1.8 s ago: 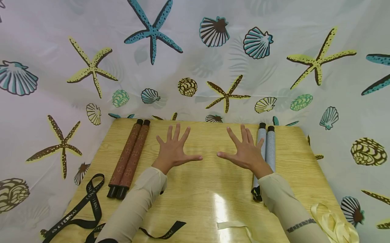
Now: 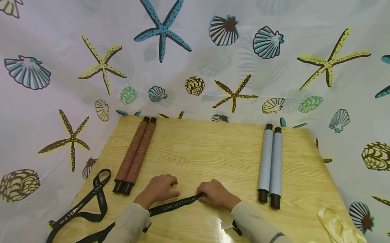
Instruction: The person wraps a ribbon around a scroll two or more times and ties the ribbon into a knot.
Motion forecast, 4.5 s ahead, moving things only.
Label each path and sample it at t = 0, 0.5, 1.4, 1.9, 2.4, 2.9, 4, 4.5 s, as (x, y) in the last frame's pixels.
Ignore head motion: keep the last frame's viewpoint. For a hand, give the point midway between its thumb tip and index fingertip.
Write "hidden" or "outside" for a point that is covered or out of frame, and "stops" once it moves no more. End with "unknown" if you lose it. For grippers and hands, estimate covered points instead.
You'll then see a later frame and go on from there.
black ribbon with lettering: (101, 235) (125, 232) (118, 228) (120, 223) (125, 222) (131, 217) (142, 214) (165, 203)
reddish-brown scroll: (136, 154) (136, 154) (136, 154) (136, 154) (136, 154) (136, 154) (138, 154) (155, 165)
left hand: (179, 187) (123, 194) (104, 206) (101, 205) (103, 201) (103, 196) (140, 161) (158, 171)
right hand: (199, 196) (215, 182) (239, 166) (247, 160) (252, 154) (264, 149) (245, 158) (245, 156)

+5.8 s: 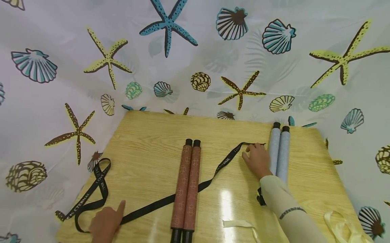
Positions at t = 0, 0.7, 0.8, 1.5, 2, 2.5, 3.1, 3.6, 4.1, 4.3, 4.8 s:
black ribbon with lettering: (146, 210) (147, 208) (147, 203) (165, 183) (170, 177) (174, 172) (203, 171) (202, 170) (202, 175) stops
left hand: (128, 207) (120, 212) (120, 204) (137, 165) (138, 159) (135, 150) (123, 142) (130, 118) (172, 93) (187, 91) (192, 98)
right hand: (243, 151) (233, 158) (234, 157) (257, 150) (276, 138) (295, 133) (332, 124) (322, 94) (226, 89) (200, 100) (189, 109)

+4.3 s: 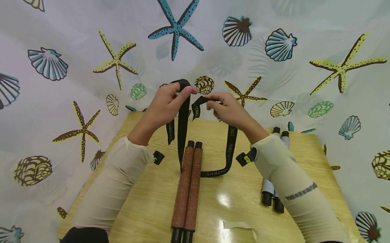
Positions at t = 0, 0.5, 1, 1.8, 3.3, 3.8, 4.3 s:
black ribbon with lettering: (206, 174) (205, 173) (205, 173) (206, 174) (206, 175) (195, 123) (198, 146)
left hand: (195, 93) (199, 99) (199, 127) (194, 127) (194, 123) (178, 112) (122, 113)
right hand: (206, 102) (196, 110) (198, 110) (201, 117) (199, 119) (207, 112) (234, 131)

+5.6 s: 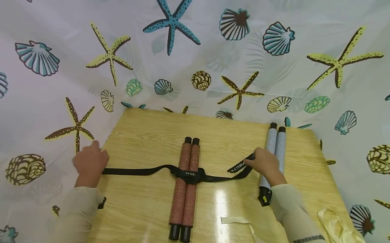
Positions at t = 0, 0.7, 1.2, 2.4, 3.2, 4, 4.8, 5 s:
left hand: (110, 149) (177, 167) (161, 162) (161, 163) (175, 151) (177, 152) (183, 155) (187, 152)

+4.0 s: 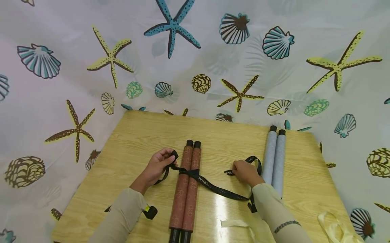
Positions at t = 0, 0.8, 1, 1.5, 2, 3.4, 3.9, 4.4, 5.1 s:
black ribbon with lettering: (192, 173) (191, 173) (191, 172) (191, 169) (187, 168) (190, 173) (189, 171) (185, 176) (188, 171)
left hand: (178, 154) (183, 157) (187, 154) (182, 150) (167, 158) unknown
right hand: (231, 168) (178, 142) (187, 155) (192, 156) (195, 152) (192, 155) (196, 158) (190, 174) (206, 169)

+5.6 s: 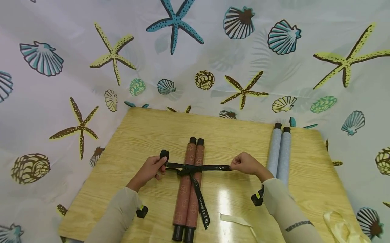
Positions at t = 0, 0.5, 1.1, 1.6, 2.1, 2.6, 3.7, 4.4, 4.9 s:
black ribbon with lettering: (189, 169) (192, 169) (191, 169) (190, 169) (190, 169) (172, 144) (144, 127) stops
reddish-brown scroll: (190, 186) (190, 186) (190, 186) (190, 186) (191, 185) (173, 162) (147, 142) stops
left hand: (169, 160) (168, 155) (168, 153) (172, 176) (184, 204) (169, 179) (142, 153) (141, 153) (185, 159)
right hand: (234, 165) (244, 180) (247, 184) (218, 185) (195, 207) (181, 182) (153, 156) (155, 160) (212, 163)

